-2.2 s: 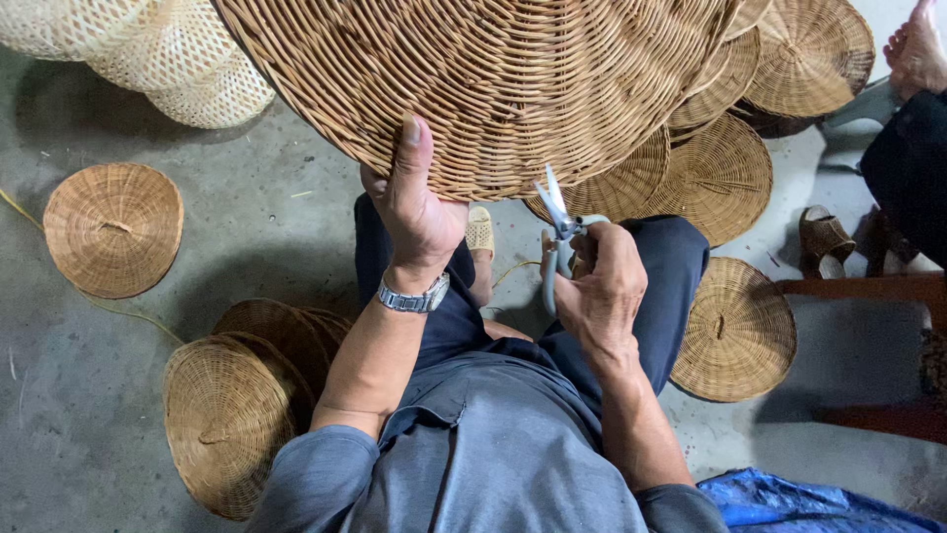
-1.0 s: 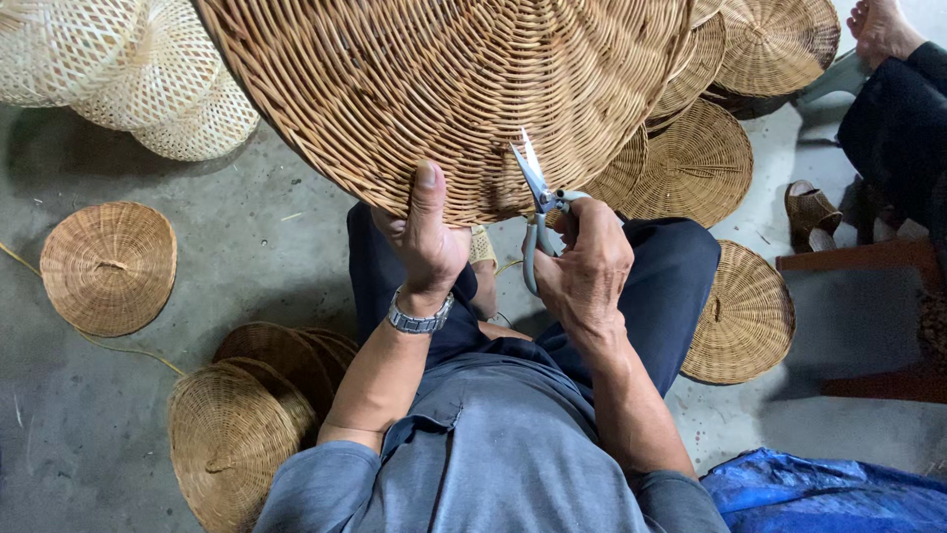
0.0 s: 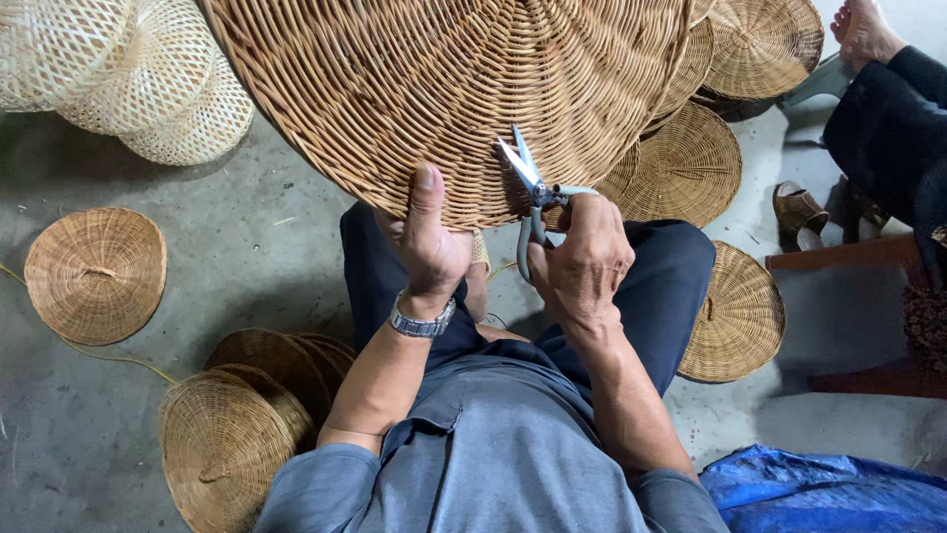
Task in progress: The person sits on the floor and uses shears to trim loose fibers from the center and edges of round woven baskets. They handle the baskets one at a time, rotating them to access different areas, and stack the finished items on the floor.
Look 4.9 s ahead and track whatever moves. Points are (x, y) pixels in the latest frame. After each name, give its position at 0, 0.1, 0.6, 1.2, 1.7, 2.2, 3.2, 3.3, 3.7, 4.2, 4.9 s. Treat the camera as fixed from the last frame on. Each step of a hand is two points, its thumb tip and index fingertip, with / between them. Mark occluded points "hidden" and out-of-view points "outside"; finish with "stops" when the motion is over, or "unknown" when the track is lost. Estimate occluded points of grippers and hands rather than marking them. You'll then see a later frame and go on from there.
grey-handled metal shears: (540, 195) (539, 195) (537, 217) (537, 208) (565, 207) (547, 184) (569, 156) (573, 143) (582, 138) (599, 138) (577, 183)
round brown wicker lid: (451, 56) (452, 56) (441, 58) (446, 58) (475, 53) (503, 58) (559, 68) (576, 69) (607, 83) (623, 100) (630, 115)
left hand: (426, 177)/(418, 134) (423, 174)/(420, 135) (427, 175)/(411, 136) (430, 178)/(432, 141) (446, 171)/(444, 147) (453, 176)/(461, 151) (472, 176)/(483, 149) (481, 177)/(491, 154) (482, 182)/(495, 159) (486, 181)/(498, 159) (484, 171)/(496, 151)
right hand: (539, 233)/(567, 212) (542, 232)/(570, 206) (520, 244)/(560, 242) (532, 237)/(557, 228) (566, 247)/(595, 214) (559, 200)/(581, 198) (593, 163)/(614, 153) (604, 156)/(622, 143) (615, 142)/(640, 129) (633, 140)/(660, 144) (620, 153)/(635, 159)

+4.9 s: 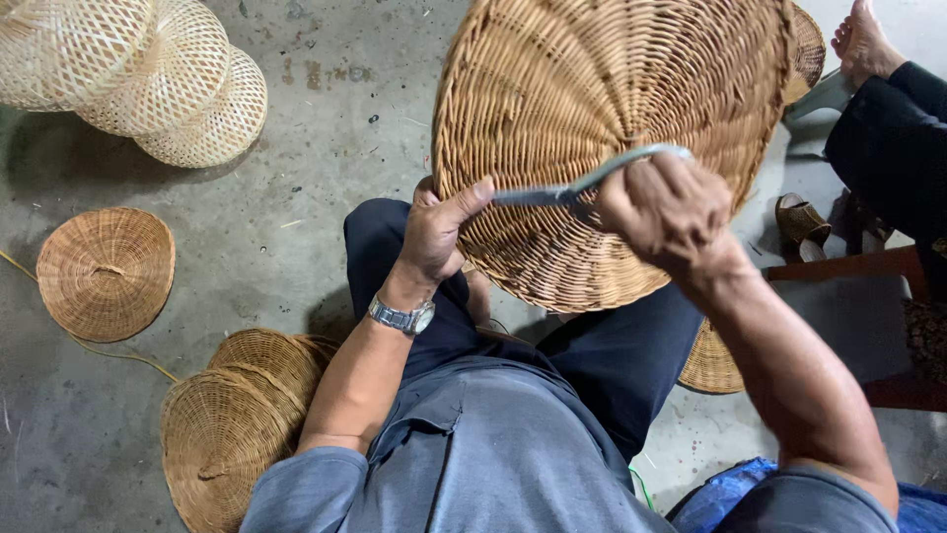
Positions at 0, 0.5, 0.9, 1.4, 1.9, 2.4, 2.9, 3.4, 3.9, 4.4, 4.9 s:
grey-handled metal shears: (570, 194) (571, 240) (537, 226) (538, 223) (553, 225) (668, 180) (723, 131) (744, 146) (700, 133) (650, 180) (712, 163)
round brown wicker lid: (616, 130) (471, 71) (449, 73) (440, 75) (432, 70) (440, 58) (520, 72) (556, 46) (528, 136) (486, 153) (548, 89)
left hand: (482, 182)/(493, 164) (391, 137)/(395, 108) (394, 152)/(398, 124) (385, 149)/(384, 118) (380, 147)/(385, 123) (360, 143)/(361, 102) (357, 159)/(369, 113) (428, 192)/(417, 146) (386, 201)/(429, 176) (425, 238)/(439, 216) (368, 166)/(408, 131)
right hand: (609, 166)/(623, 171) (559, 261)/(590, 252) (546, 253)/(565, 232) (546, 244)/(565, 229) (542, 244)/(575, 236) (625, 194)/(633, 188) (672, 155)/(666, 148) (677, 175)/(671, 145) (723, 140)/(664, 157) (622, 191)/(612, 176) (679, 181)/(665, 160)

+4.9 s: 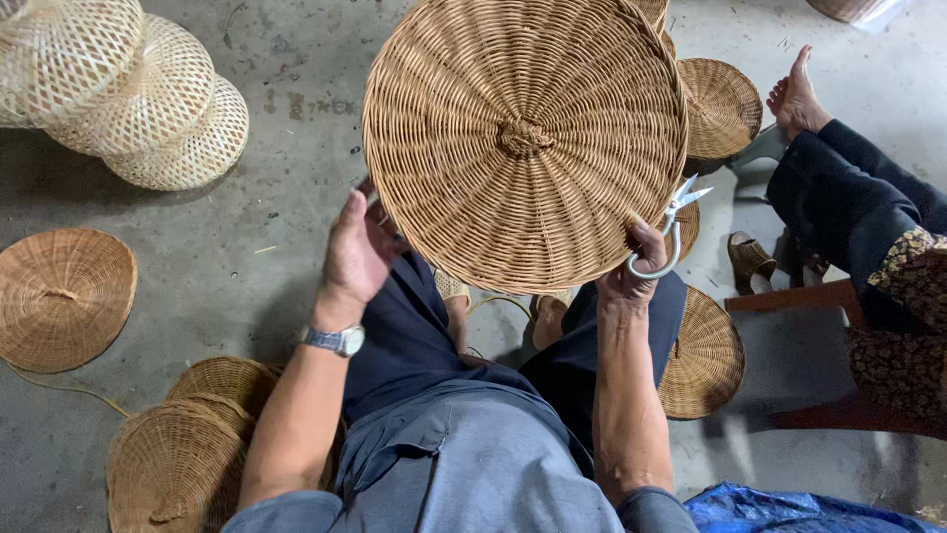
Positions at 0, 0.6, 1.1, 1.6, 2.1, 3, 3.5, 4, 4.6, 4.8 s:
grey-handled metal shears: (670, 210) (642, 229) (673, 207) (732, 199) (631, 218) (591, 187) (524, 153) (489, 144) (467, 192) (456, 199)
round brown wicker lid: (524, 139) (502, 160) (511, 222) (480, 187) (480, 129) (434, 148) (330, 166) (338, 242) (337, 235) (332, 238)
left hand: (355, 200)/(393, 170) (369, 208)/(404, 180) (383, 156)/(386, 122) (364, 131)/(384, 131) (337, 156)/(357, 143) (271, 231)/(318, 201) (207, 276)/(227, 244) (165, 288)/(191, 266) (221, 320)/(233, 305) (218, 321)/(239, 299)
right hand: (642, 226)/(630, 207) (619, 244)/(609, 225) (654, 248)/(640, 228) (711, 222)/(684, 207) (608, 248)/(593, 218) (578, 209)/(567, 181) (520, 167)/(479, 153) (488, 178)/(460, 164) (457, 213)/(438, 191) (446, 216)/(425, 193)

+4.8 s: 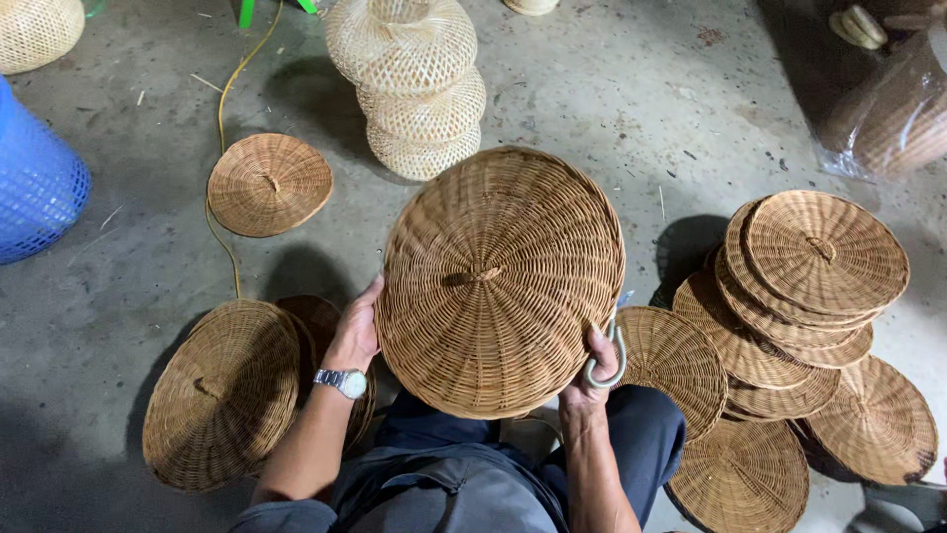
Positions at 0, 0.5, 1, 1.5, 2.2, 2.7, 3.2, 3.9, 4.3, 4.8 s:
grey-handled metal shears: (611, 326) (615, 313) (590, 328) (586, 347) (583, 348) (584, 359) (582, 366) (580, 374) (584, 379) (723, 376)
round brown wicker lid: (497, 281) (497, 265) (343, 179) (172, 303) (208, 374) (210, 384) (189, 362) (182, 361) (180, 369) (309, 315)
left hand: (377, 274)/(398, 270) (365, 266)/(397, 261) (276, 214)/(285, 196) (117, 345)/(121, 340) (222, 448)/(230, 446) (232, 444)/(246, 442) (204, 409)/(217, 416) (193, 405)/(204, 437) (199, 416)/(210, 439) (383, 310)/(369, 298)
right hand: (595, 332)/(589, 304) (601, 318)/(592, 294) (598, 316)/(575, 321) (583, 328)/(566, 333) (568, 324)/(553, 332) (569, 334)/(549, 345) (567, 341)/(543, 354) (562, 344)/(537, 362) (571, 354)/(552, 365) (703, 375)/(695, 381)

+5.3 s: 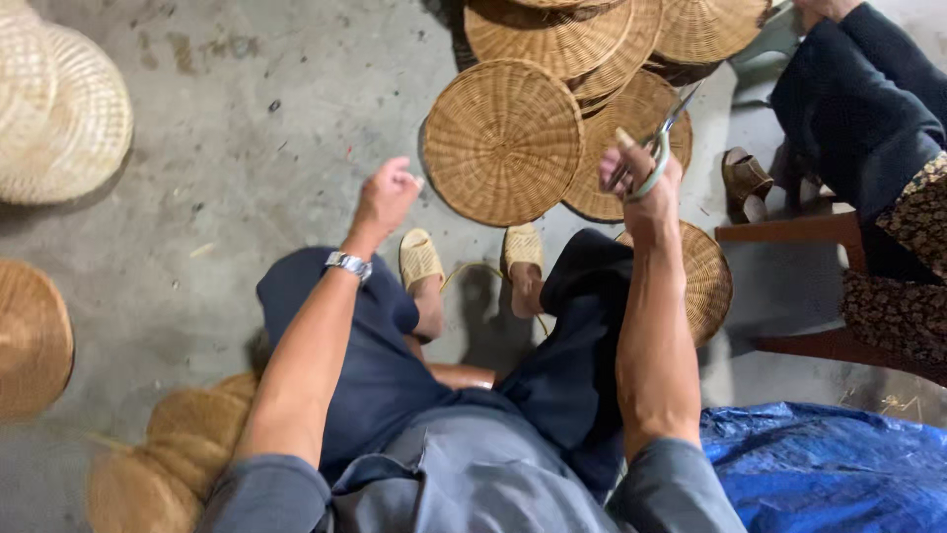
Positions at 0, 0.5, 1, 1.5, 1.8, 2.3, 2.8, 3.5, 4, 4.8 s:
grey-handled metal shears: (661, 135) (556, 188) (559, 202) (571, 194) (617, 157) (645, 176) (698, 180) (630, 192) (686, 183) (452, 234)
round brown wicker lid: (503, 142) (489, 151) (487, 177) (427, 173) (388, 99) (441, 145) (461, 147) (434, 103) (446, 164) (449, 193)
left hand: (418, 176)/(406, 154) (480, 133)/(467, 84) (489, 139)/(479, 101) (391, 147)/(382, 146) (266, 131)/(267, 116) (298, 217)/(279, 161) (297, 248)/(273, 193) (300, 247)/(283, 179) (232, 202)/(253, 145) (323, 284)/(325, 242)
right hand: (627, 139)/(632, 146) (559, 202)/(583, 195) (559, 225)/(585, 213) (565, 218)/(587, 208) (581, 174)/(603, 191) (593, 199)/(606, 185) (635, 205)/(644, 165) (580, 225)/(576, 185) (633, 224)/(636, 168) (465, 246)/(479, 191)

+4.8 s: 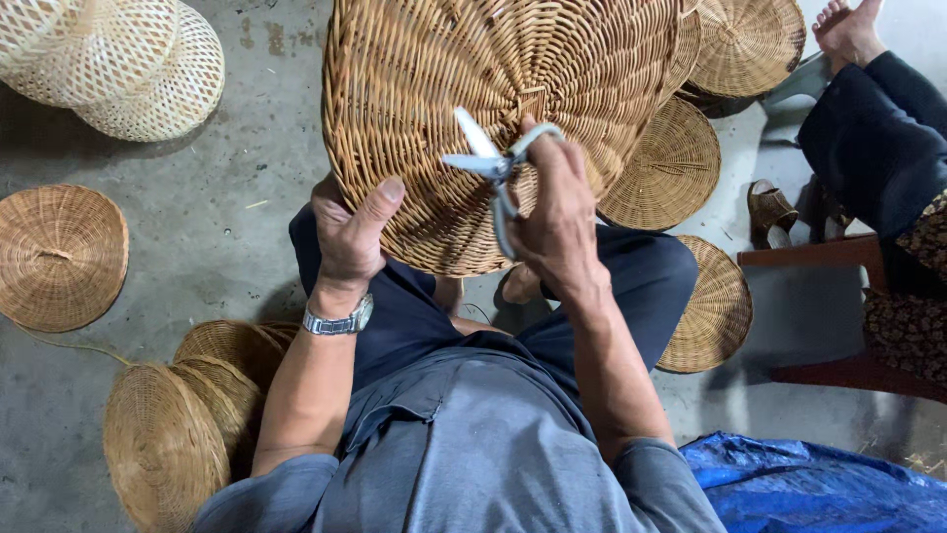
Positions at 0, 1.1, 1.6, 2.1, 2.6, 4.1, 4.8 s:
grey-handled metal shears: (502, 167) (791, 126) (560, 189) (554, 171) (556, 165) (685, 173) (758, 161)
round brown wicker lid: (511, 96) (509, 117) (493, 72) (494, 76) (504, 76) (553, 72) (534, 92)
left hand: (390, 186)/(395, 156) (355, 152)/(365, 115) (384, 180)/(383, 143) (395, 190)/(399, 155) (406, 192)/(411, 162) (419, 207)/(418, 165) (391, 159)/(397, 125)
right hand: (511, 186)/(531, 120) (729, 124)/(763, 138) (547, 217)/(578, 203) (544, 205)/(578, 196) (544, 194)/(579, 192) (643, 182)/(643, 186) (719, 156)/(724, 164)

